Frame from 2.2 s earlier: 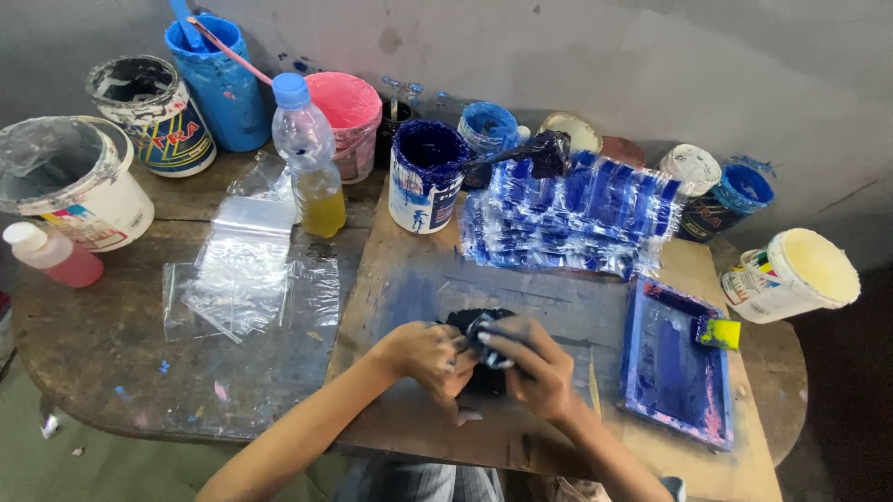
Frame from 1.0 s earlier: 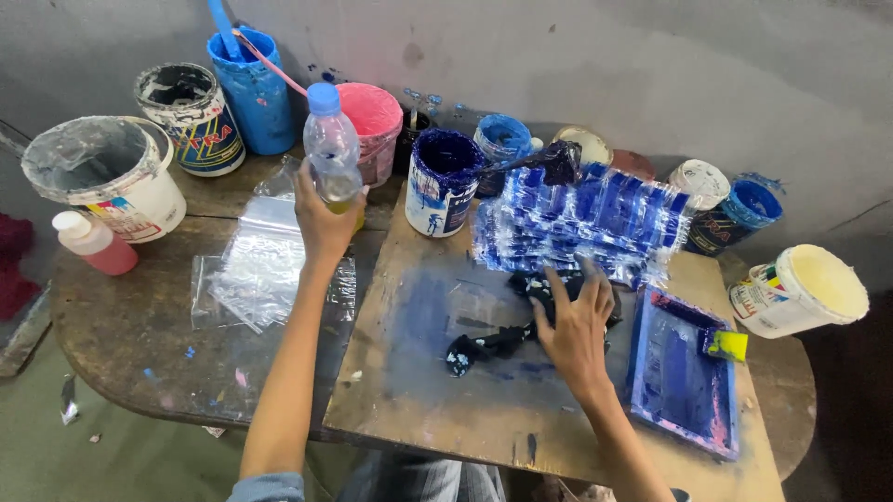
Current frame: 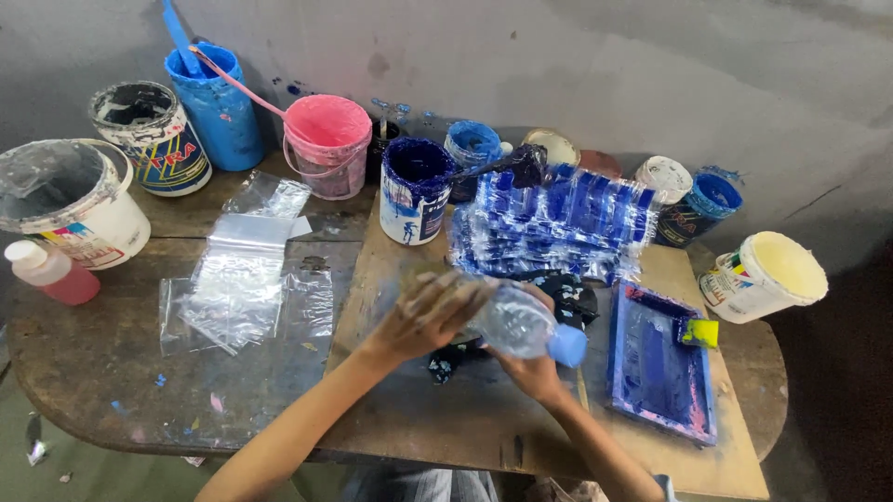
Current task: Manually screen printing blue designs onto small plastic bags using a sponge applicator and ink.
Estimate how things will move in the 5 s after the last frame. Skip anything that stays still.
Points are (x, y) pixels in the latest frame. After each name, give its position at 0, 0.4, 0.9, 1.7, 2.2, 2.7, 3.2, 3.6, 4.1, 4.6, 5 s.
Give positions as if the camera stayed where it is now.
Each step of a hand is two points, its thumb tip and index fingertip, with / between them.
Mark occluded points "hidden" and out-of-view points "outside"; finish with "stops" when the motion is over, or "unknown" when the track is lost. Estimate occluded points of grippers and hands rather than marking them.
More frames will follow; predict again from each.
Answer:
clear bottle of yellow liquid with blue cap: (505, 319) (549, 302) (546, 308) (555, 309) (588, 368) (572, 361) (556, 343) (439, 231) (305, 174) (331, 170) (331, 170)
black floral rag: (558, 300) (558, 300) (558, 300) (558, 300) (523, 300) (531, 297) (537, 298) (545, 308) (527, 311) (532, 311) (512, 304)
left hand: (478, 312)/(491, 286) (407, 276)/(466, 252) (434, 269)/(467, 247) (453, 279)/(457, 295) (475, 312)/(474, 313) (468, 305)/(469, 308) (460, 296)/(462, 303) (453, 293)/(457, 289) (450, 288)/(451, 284) (456, 292)/(454, 288) (458, 285)/(454, 275)
right hand: (475, 339)/(499, 294) (522, 321)/(578, 281) (522, 313)/(514, 274) (532, 312)/(527, 270) (558, 382)/(564, 313) (537, 372)/(524, 312) (531, 352)/(535, 291) (415, 249)/(454, 181) (289, 193)/(318, 125) (339, 217)/(362, 156) (482, 297)/(481, 285)

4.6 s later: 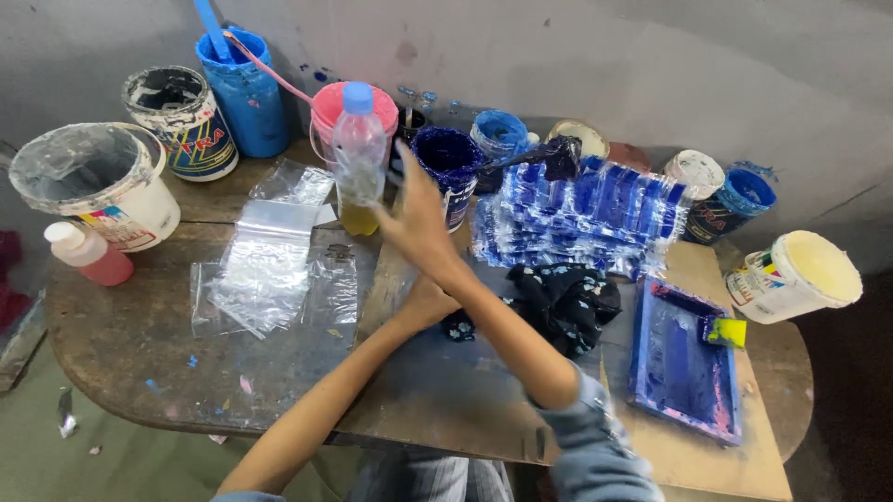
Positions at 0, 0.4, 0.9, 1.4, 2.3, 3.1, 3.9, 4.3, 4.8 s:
black floral rag: (555, 305) (537, 297) (550, 296) (549, 292) (550, 298) (543, 295) stops
left hand: (479, 284)/(476, 279) (482, 277)/(478, 266) (486, 332)/(468, 326) (491, 370)/(481, 354) (493, 392)/(459, 371) (497, 407)/(465, 367) (485, 384)/(467, 352) (490, 391)/(447, 357) (487, 387)/(449, 355)
right hand: (367, 205)/(391, 144) (507, 290)/(505, 278) (495, 301)/(476, 299) (491, 310)/(479, 306) (523, 295)/(505, 290) (499, 336)/(485, 329) (505, 323)/(498, 317) (488, 342)/(481, 323) (484, 342)/(477, 328)

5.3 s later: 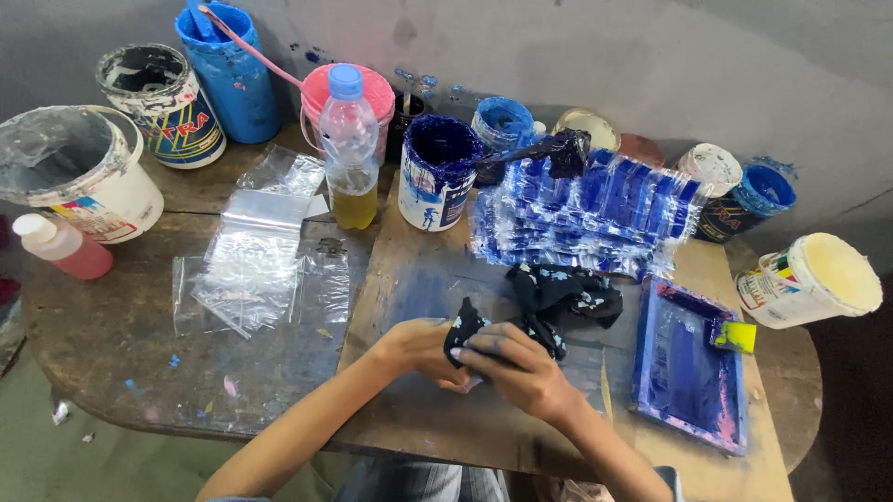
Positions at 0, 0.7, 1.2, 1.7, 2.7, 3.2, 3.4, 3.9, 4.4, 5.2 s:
black floral rag: (544, 305) (544, 301) (545, 304) (535, 316) (496, 347) (443, 343) (447, 366) (524, 386) (524, 386) (625, 395)
blue screen printing frame with yellow sponge: (691, 364) (691, 364) (691, 364) (691, 364) (691, 364) (691, 364) (691, 364) (691, 364) (715, 329) (712, 313)
stack of clear plastic bags: (254, 258) (254, 258) (254, 258) (254, 258) (230, 249) (227, 248) (224, 247) (235, 248) (236, 252) (255, 232)
left hand: (472, 370)/(449, 374) (471, 382)/(446, 378) (478, 386)/(446, 378) (368, 227)/(329, 249) (283, 235)/(278, 219) (268, 231)/(279, 214) (271, 230)/(271, 207) (270, 224)/(259, 225) (265, 224)/(252, 212) (249, 232)/(265, 197)
right hand: (481, 359)/(460, 351) (490, 339)/(468, 343) (479, 347)/(463, 333) (500, 347)/(514, 318) (538, 413)/(510, 340) (448, 424)/(418, 354) (492, 446)/(455, 383) (624, 430)/(757, 435) (660, 369)/(802, 377) (625, 425)/(620, 384)

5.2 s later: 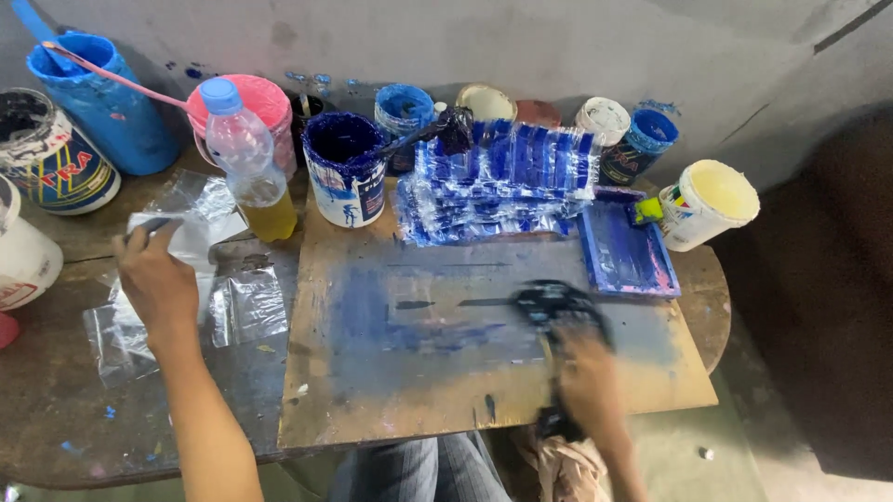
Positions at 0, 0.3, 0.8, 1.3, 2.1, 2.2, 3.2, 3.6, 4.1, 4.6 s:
black floral rag: (562, 335) (679, 369) (517, 370) (495, 310) (475, 317) (504, 305) (313, 297) (265, 288) (247, 292) (208, 309)
stack of clear plastic bags: (170, 258) (161, 253) (172, 261) (166, 264) (157, 264) stops
strip of clear plastic bags: hidden hidden hidden hidden hidden hidden (117, 330) (114, 329) (96, 308) outside
left hand: (165, 260)/(174, 220) (167, 256)/(141, 212) (171, 252)/(135, 231) (159, 240)/(138, 233) (158, 233)/(107, 216) (185, 239)/(131, 216) (196, 281)/(186, 266) (188, 272)/(170, 268) (117, 269)/(113, 264) outside
right hand: (566, 361)/(555, 326) (668, 372)/(666, 343) (480, 401)/(447, 366) (471, 276)/(459, 250) (458, 319)/(443, 290) (479, 296)/(485, 260) (339, 313)/(318, 263) (273, 301)/(246, 258) (290, 320)/(269, 279) (245, 330)/(220, 271)

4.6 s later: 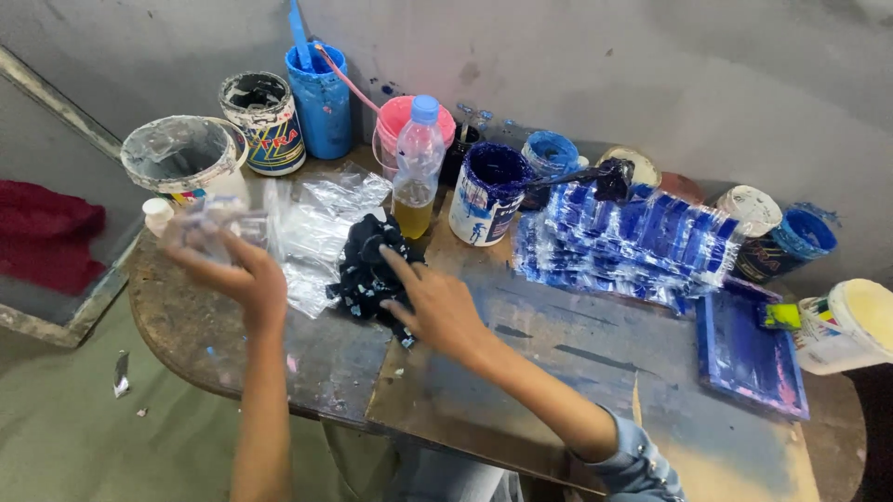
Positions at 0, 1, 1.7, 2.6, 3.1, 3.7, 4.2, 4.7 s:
strip of clear plastic bags: (223, 234) (524, 287) (561, 323) stops
left hand: (216, 225)/(174, 221) (440, 241)/(442, 235) (498, 288)/(509, 261) (499, 289)/(492, 266) (502, 288)/(499, 275) (495, 300)/(491, 285) (494, 311)/(493, 286) (480, 296)/(484, 275)
right hand: (383, 305)/(382, 249) (617, 292)/(614, 285) (645, 326)/(653, 320) (645, 328)/(652, 322) (650, 333)/(657, 324) (645, 329)/(675, 318) (617, 337)/(639, 326) (620, 334)/(642, 329)

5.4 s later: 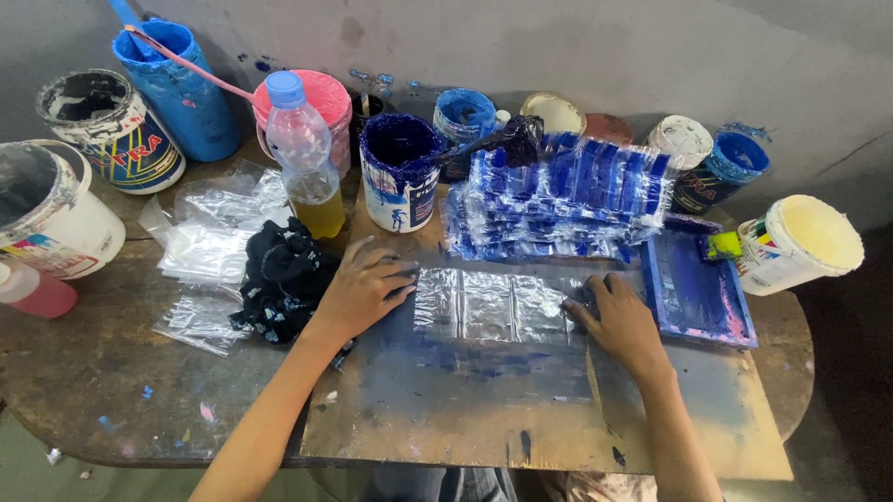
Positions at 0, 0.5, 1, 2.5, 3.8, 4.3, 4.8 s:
strip of clear plastic bags: (500, 307) (500, 307) (496, 304) (493, 301) (497, 306) (508, 307) (534, 311)
left hand: (414, 286)/(410, 281) (418, 275)/(411, 280) (414, 265)/(409, 271) (408, 261)/(404, 265) (415, 284)/(416, 257) (434, 310)/(437, 279) (437, 317)/(451, 292)
right hand: (566, 303)/(588, 286) (567, 300)/(588, 286) (567, 301)/(589, 286) (564, 301)/(590, 286) (566, 307)/(591, 289) (592, 303)/(612, 292) (741, 302)/(760, 293)

